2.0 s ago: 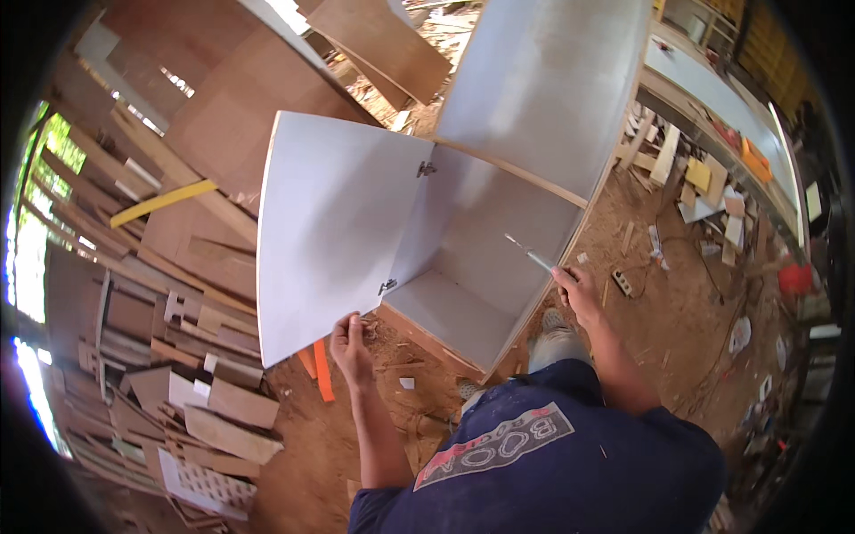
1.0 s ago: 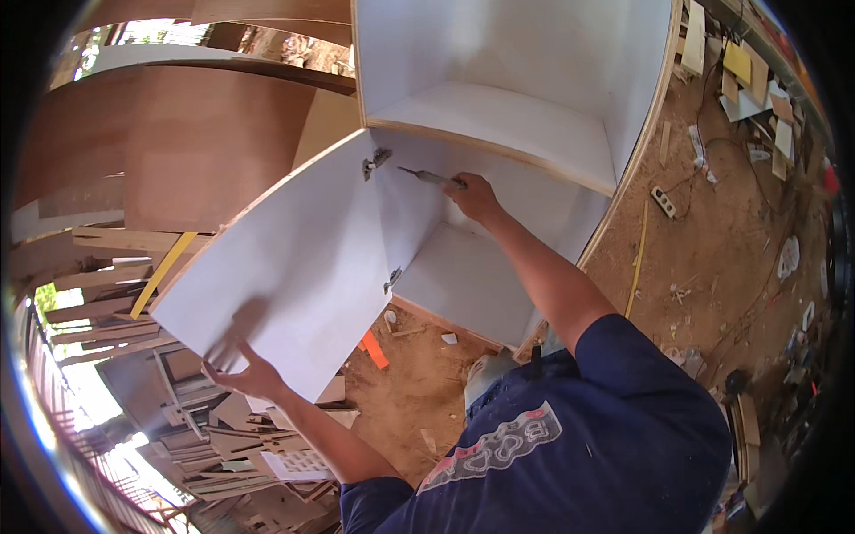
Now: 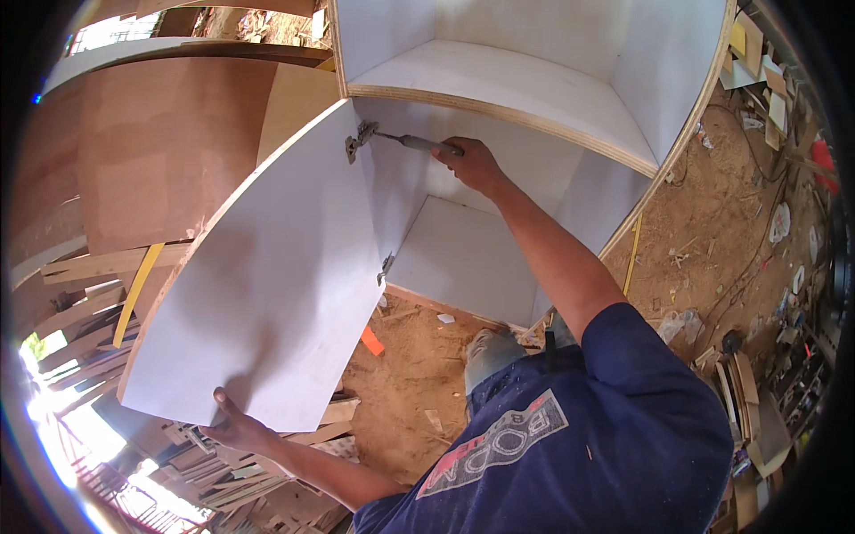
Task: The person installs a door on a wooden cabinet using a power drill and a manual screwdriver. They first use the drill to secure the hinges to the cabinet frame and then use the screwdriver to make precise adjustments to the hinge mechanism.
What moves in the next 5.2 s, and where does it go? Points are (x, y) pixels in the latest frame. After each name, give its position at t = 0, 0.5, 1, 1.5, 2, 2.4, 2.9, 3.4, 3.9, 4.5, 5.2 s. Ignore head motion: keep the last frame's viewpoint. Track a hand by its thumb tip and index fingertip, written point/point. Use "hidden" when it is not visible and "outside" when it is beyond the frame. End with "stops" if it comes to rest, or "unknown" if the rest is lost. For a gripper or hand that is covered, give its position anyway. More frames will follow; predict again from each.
left hand: (215, 388)/(200, 406) (216, 389)/(200, 407) (216, 389)/(199, 410) (216, 389)/(200, 414) (330, 179)/(300, 151) (356, 112)/(338, 111) (350, 103)/(339, 107) (347, 103)/(340, 109) (347, 102)/(340, 105) (344, 105)/(339, 107) (348, 108)/(348, 109)
right hand: (434, 151)/(441, 155) (436, 148)/(442, 155) (434, 148)/(440, 151) (434, 149)/(439, 158) (438, 133)/(439, 152) (428, 146)/(435, 149) (426, 146)/(436, 148) (431, 155)/(437, 143) (425, 145)/(433, 146) (421, 149)/(429, 158) (416, 143)/(427, 144)

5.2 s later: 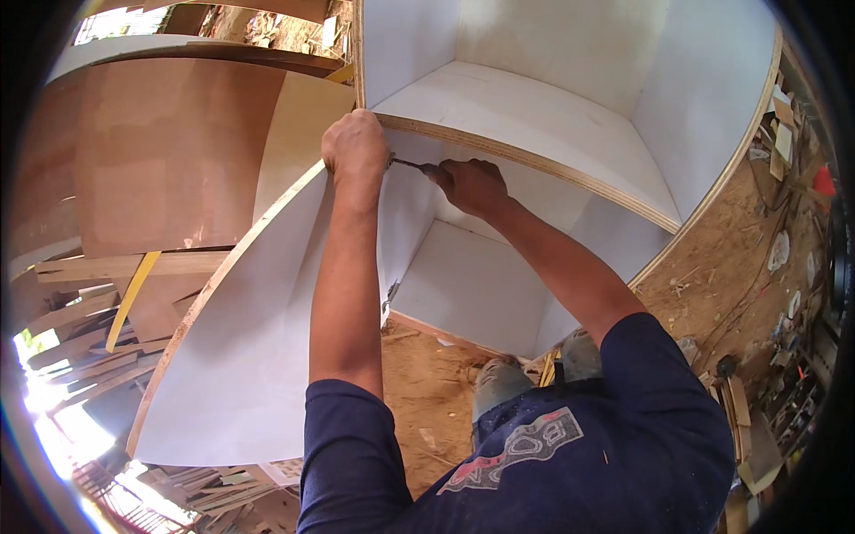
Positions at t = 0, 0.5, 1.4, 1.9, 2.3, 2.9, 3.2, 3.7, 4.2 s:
plywood cabinet door with white inner face: (267, 327) (262, 335) (290, 339) (295, 341) (296, 342) (298, 337) (299, 334) (304, 333) (312, 329)
gray-handled screwdriver: (430, 170) (432, 197) (431, 293) (431, 292) (431, 294) (430, 288) (431, 294) (426, 293) (426, 289)
left hand: (365, 134)/(365, 134) (375, 121)/(365, 111) (396, 307)/(390, 309) (393, 308)/(391, 306) (394, 309)/(392, 306) (401, 306)/(392, 306) (396, 311)/(387, 308) (397, 309)/(384, 307) (400, 304)/(393, 301)
right hand: (435, 176)/(446, 176) (439, 202)/(450, 215) (433, 299)/(438, 294) (432, 298)/(439, 292) (432, 290)/(434, 297) (431, 291)/(439, 288) (432, 287)/(433, 302) (430, 289)/(433, 295) (427, 290)/(430, 293)

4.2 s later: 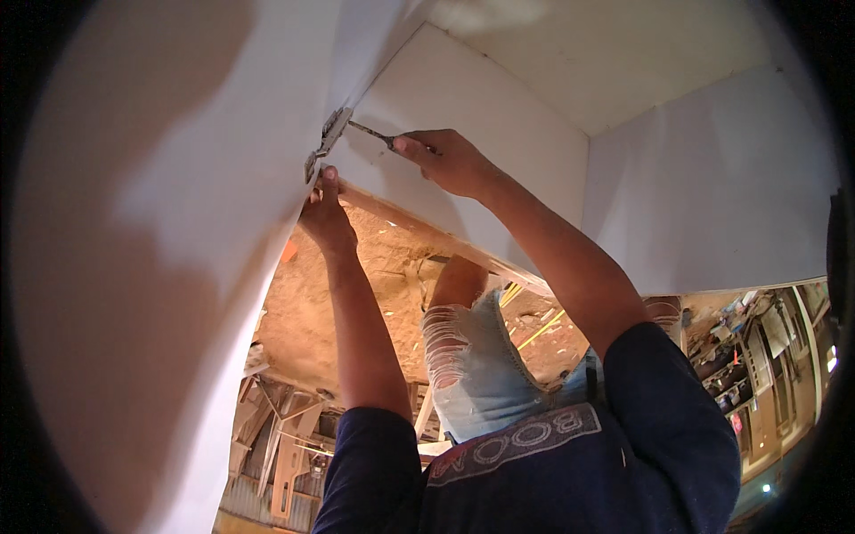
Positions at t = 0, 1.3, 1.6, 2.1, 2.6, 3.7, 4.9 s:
gray-handled screwdriver: (393, 142) (397, 140) (397, 139) (388, 137) (396, 143) (657, 292) (706, 347)
left hand: (332, 169)/(316, 162) (323, 179)/(298, 171) stops
right hand: (398, 143)/(397, 151) (401, 151)/(421, 144) (391, 151)/(405, 155) (381, 143)/(393, 151) (382, 139)/(398, 143) (657, 304)/(656, 292) (705, 353)/(701, 346)

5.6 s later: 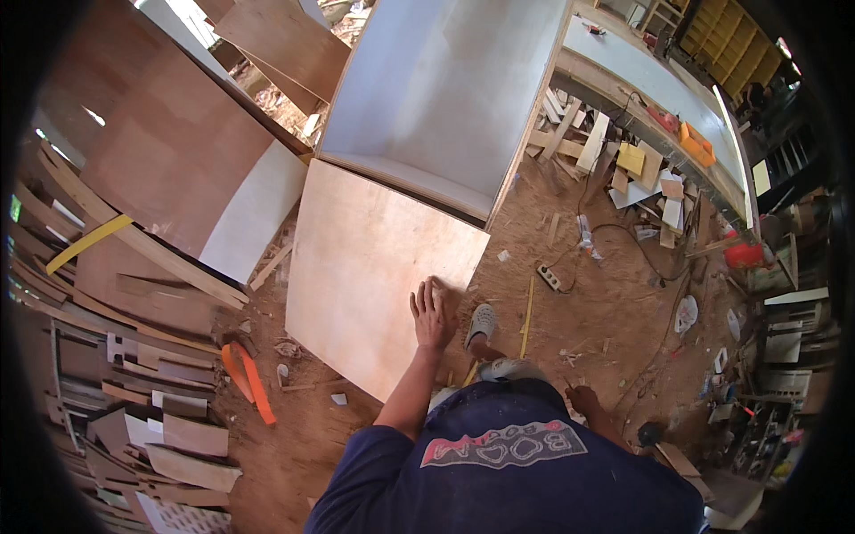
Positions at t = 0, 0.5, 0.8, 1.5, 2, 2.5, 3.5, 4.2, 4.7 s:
gray-handled screwdriver: (572, 388) (578, 380) (584, 375) (573, 372) (528, 269) (507, 247) (498, 243) (479, 296) (475, 299)
left hand: (452, 313)/(442, 291) (456, 302)/(447, 280) (458, 301)/(448, 276) (446, 305)/(429, 283) (347, 241)/(327, 236) (326, 171)/(316, 178) (422, 377)/(403, 366) (384, 417)/(376, 416) (391, 432)/(386, 433)
right hand: (567, 389)/(572, 398) (575, 381)/(581, 391) (580, 378)/(586, 386) (570, 374)/(581, 375) (513, 276)/(522, 267) (493, 251)/(504, 253) (482, 247)/(496, 254) (460, 284)/(469, 286) (456, 288)/(467, 291)

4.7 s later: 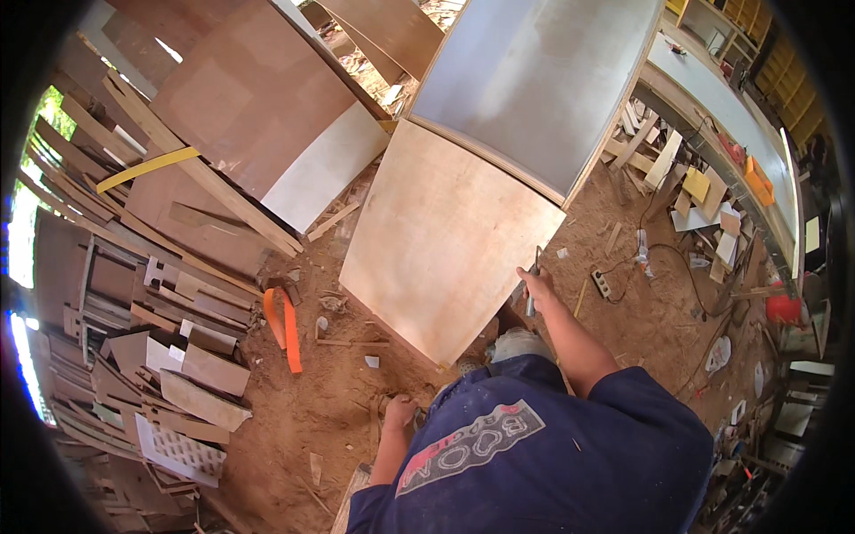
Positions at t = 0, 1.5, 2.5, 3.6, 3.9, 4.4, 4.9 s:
plywood cabinet door with white inner face: (444, 238) (369, 235) (286, 205) (279, 221) stops
gray-handled screwdriver: (533, 282) (409, 307) (472, 220) (421, 170) stops
left hand: (418, 401)/(412, 402) (347, 330)/(334, 322) (231, 241)/(199, 246) (224, 207)/(186, 225) (225, 209)/(186, 226) stops
right hand: (517, 268)/(527, 273) (401, 321)/(394, 298) (475, 228)/(476, 230) (420, 171)/(423, 179) stops

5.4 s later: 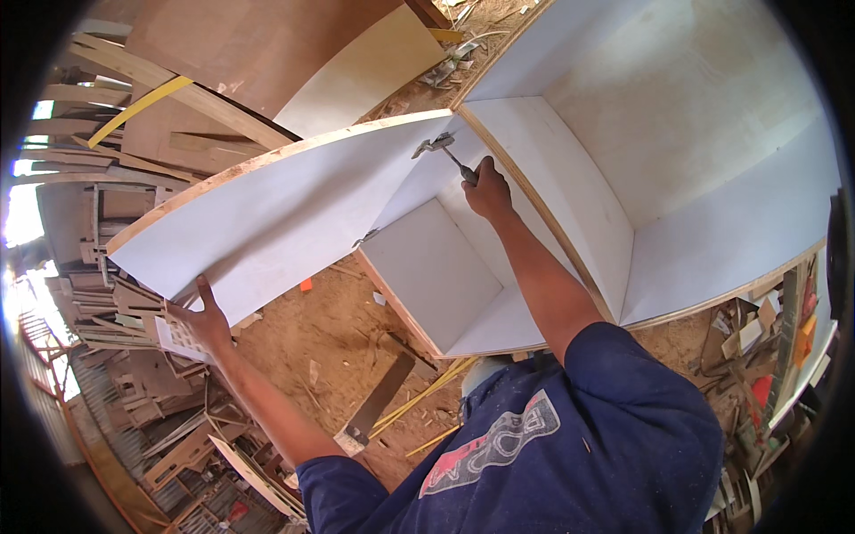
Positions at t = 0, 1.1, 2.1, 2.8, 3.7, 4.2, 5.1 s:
plywood cabinet door with white inner face: (277, 218) (276, 221) (296, 255) (302, 261) (433, 335) (476, 283) (492, 276)
gray-handled screwdriver: (468, 174) (461, 162) (477, 188) (456, 155) (564, 404) (574, 420) (610, 339)
left hand: (200, 276)/(163, 299) (206, 282)/(169, 308) (237, 331)/(201, 340) (253, 336)/(211, 351) (461, 394)/(457, 377) (537, 342)/(538, 318) (477, 123)/(440, 97)
right hand: (462, 181)/(478, 170) (456, 167)/(463, 165) (453, 156)/(442, 160) (450, 152)/(454, 145) (553, 393)/(555, 386) (564, 418)/(567, 411) (594, 340)/(604, 343)

